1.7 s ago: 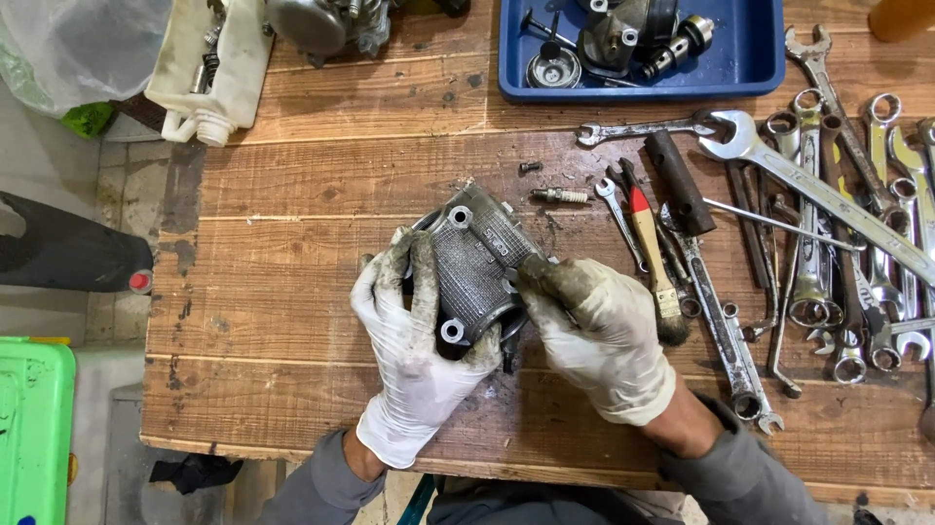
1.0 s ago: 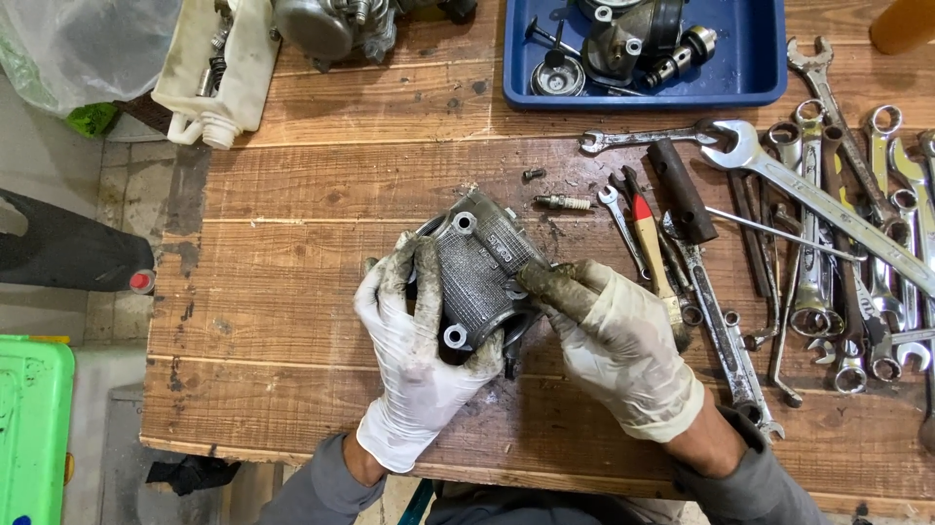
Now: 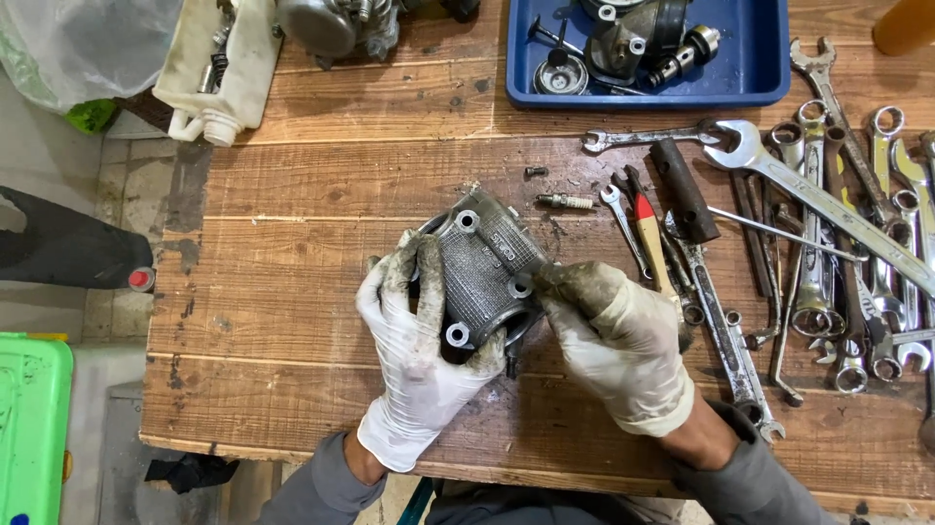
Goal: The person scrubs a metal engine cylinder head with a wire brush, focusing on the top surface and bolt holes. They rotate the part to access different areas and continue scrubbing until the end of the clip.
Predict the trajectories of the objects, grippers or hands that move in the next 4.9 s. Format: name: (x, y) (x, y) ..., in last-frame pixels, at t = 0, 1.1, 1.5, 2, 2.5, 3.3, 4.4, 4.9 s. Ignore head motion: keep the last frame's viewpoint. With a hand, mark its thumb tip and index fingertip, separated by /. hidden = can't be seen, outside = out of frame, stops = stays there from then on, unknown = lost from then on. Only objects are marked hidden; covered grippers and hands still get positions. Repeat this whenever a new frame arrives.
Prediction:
right hand: (546, 293)/(552, 281) (547, 297)/(552, 280) (544, 297)/(548, 276) (548, 292)/(544, 271) (548, 292)/(542, 267) (567, 298)/(559, 278) (553, 299)/(562, 285) (548, 298)/(550, 276)

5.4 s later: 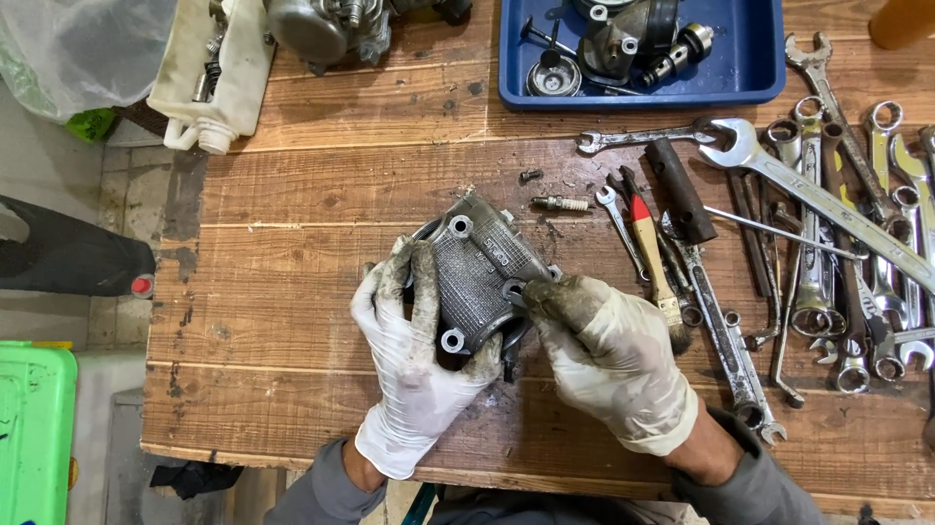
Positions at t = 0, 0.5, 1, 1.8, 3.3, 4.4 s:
metal engine cylinder head: (469, 277) (468, 277) (469, 278) (471, 278) (486, 276) (490, 276)
small metal scraper blade: (520, 298) (533, 289) (517, 288) (531, 284) (572, 273) (565, 276)
left hand: (504, 332)/(425, 257) (504, 329)/(424, 256) (506, 329)/(423, 257) (504, 333)/(425, 258) (528, 348)/(527, 309) (541, 335)/(535, 304)
right hand: (545, 315)/(548, 292) (552, 300)/(557, 289) (541, 298)/(541, 282) (543, 300)/(552, 305) (587, 283)/(584, 262) (582, 290)/(576, 261)

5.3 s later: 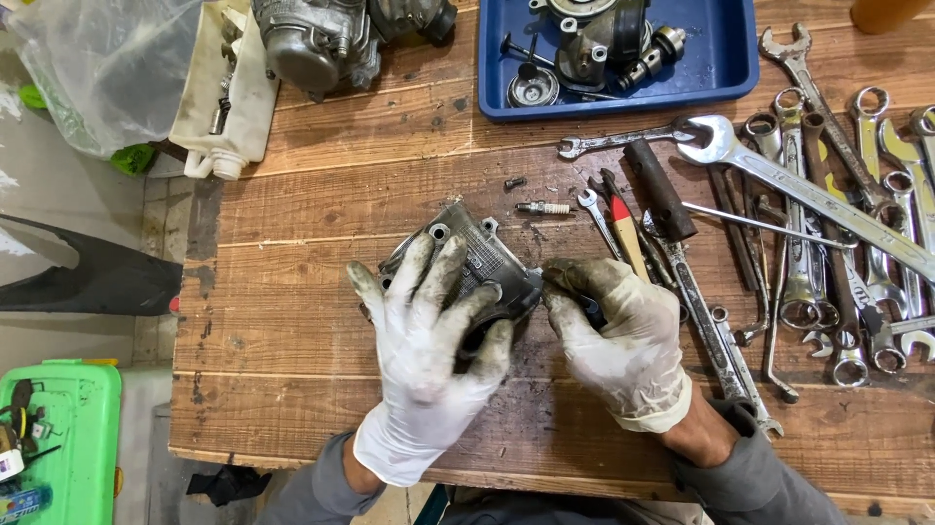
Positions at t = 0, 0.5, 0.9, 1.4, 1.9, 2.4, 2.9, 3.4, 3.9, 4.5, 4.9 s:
metal engine cylinder head: (463, 279) (452, 285) (451, 285) (451, 282) (448, 266) (444, 252) (439, 268) (461, 282) (442, 258) stops
small metal scraper blade: (542, 276) (501, 293) (492, 295) (542, 252) (536, 257) (544, 260) (536, 250) (535, 252) (564, 235) (501, 294) (491, 303)
left hand: (501, 320)/(491, 295) (427, 266)/(414, 220) (432, 264)/(419, 225) (433, 266)/(417, 223) (445, 271)/(430, 203) (403, 223)/(430, 198) (434, 245)/(465, 202) (484, 276)/(506, 225) (458, 219)/(442, 200) (458, 222)/(437, 196) (458, 221)/(440, 205)
right hand: (552, 290)/(550, 268) (535, 308)/(509, 280) (534, 300)/(506, 278) (558, 265)/(566, 242) (548, 262)/(551, 250) (556, 263)/(565, 257) (547, 253)/(552, 246) (550, 252)/(548, 246) (575, 245)/(580, 227) (515, 309)/(522, 293) (511, 307)/(503, 283)

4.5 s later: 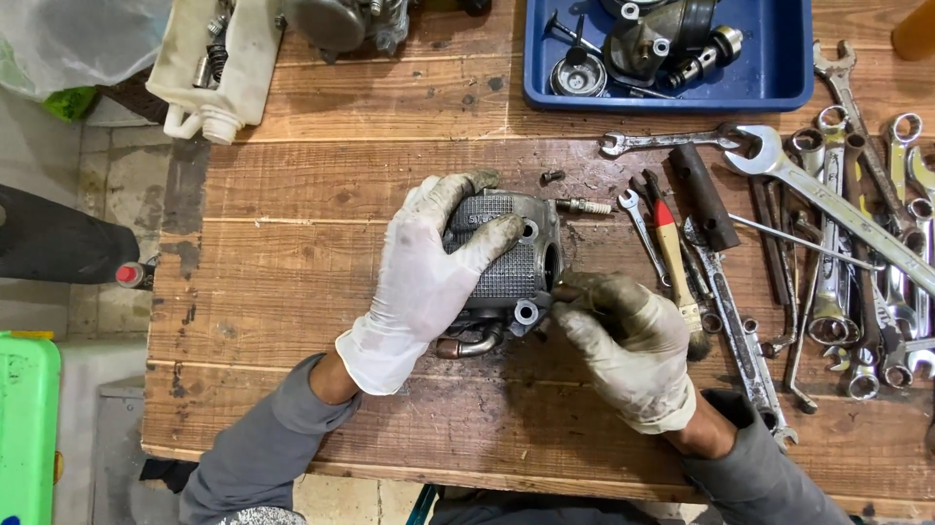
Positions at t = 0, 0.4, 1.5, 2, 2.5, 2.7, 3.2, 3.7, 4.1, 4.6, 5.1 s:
small metal scraper blade: (546, 299) (538, 309) (538, 307) (527, 314) (562, 288) (568, 280) (581, 266) (489, 288) (479, 279) (478, 280) (474, 285)
left hand: (514, 220)/(483, 188) (515, 220)/(486, 198) (514, 219)/(487, 195) (512, 220)/(490, 193) (423, 326)/(445, 154) (441, 324)/(458, 178) (496, 357)/(432, 222) (489, 359)/(414, 212) (495, 339)/(468, 195) (484, 328)/(459, 194) (485, 331)/(461, 196)
right hand: (562, 316)/(570, 300) (557, 313)/(554, 289) (551, 311)/(554, 298) (545, 312)/(545, 301) (577, 306)/(595, 278) (580, 295)/(595, 268) (594, 282)/(622, 264) (501, 299)/(497, 277) (492, 285)/(501, 284) (497, 291)/(512, 284) (483, 289)/(500, 284)

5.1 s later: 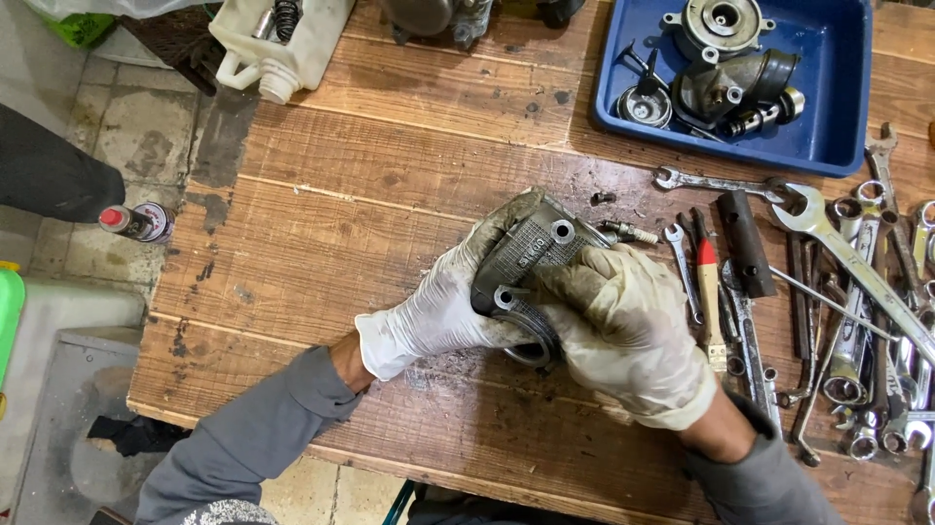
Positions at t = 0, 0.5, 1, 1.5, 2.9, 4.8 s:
right hand: (534, 296)/(553, 293) (548, 297)/(550, 278) (541, 293)/(541, 273) (542, 295)/(535, 271) (533, 295)/(535, 270) (543, 296)/(544, 278)

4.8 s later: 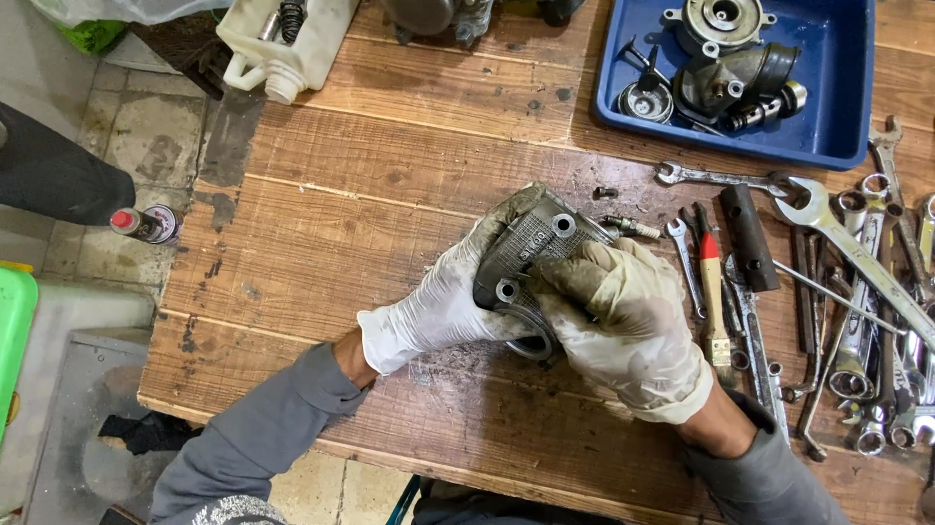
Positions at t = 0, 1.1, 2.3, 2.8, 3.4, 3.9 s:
small metal scraper blade: (529, 280) (508, 291) (508, 291) (510, 293) (522, 299) (527, 303)
right hand: (543, 290)/(545, 272) (533, 293)/(524, 281) (527, 310)/(528, 297) (528, 299)/(528, 286) (537, 311)/(565, 319) (540, 308)/(537, 304)

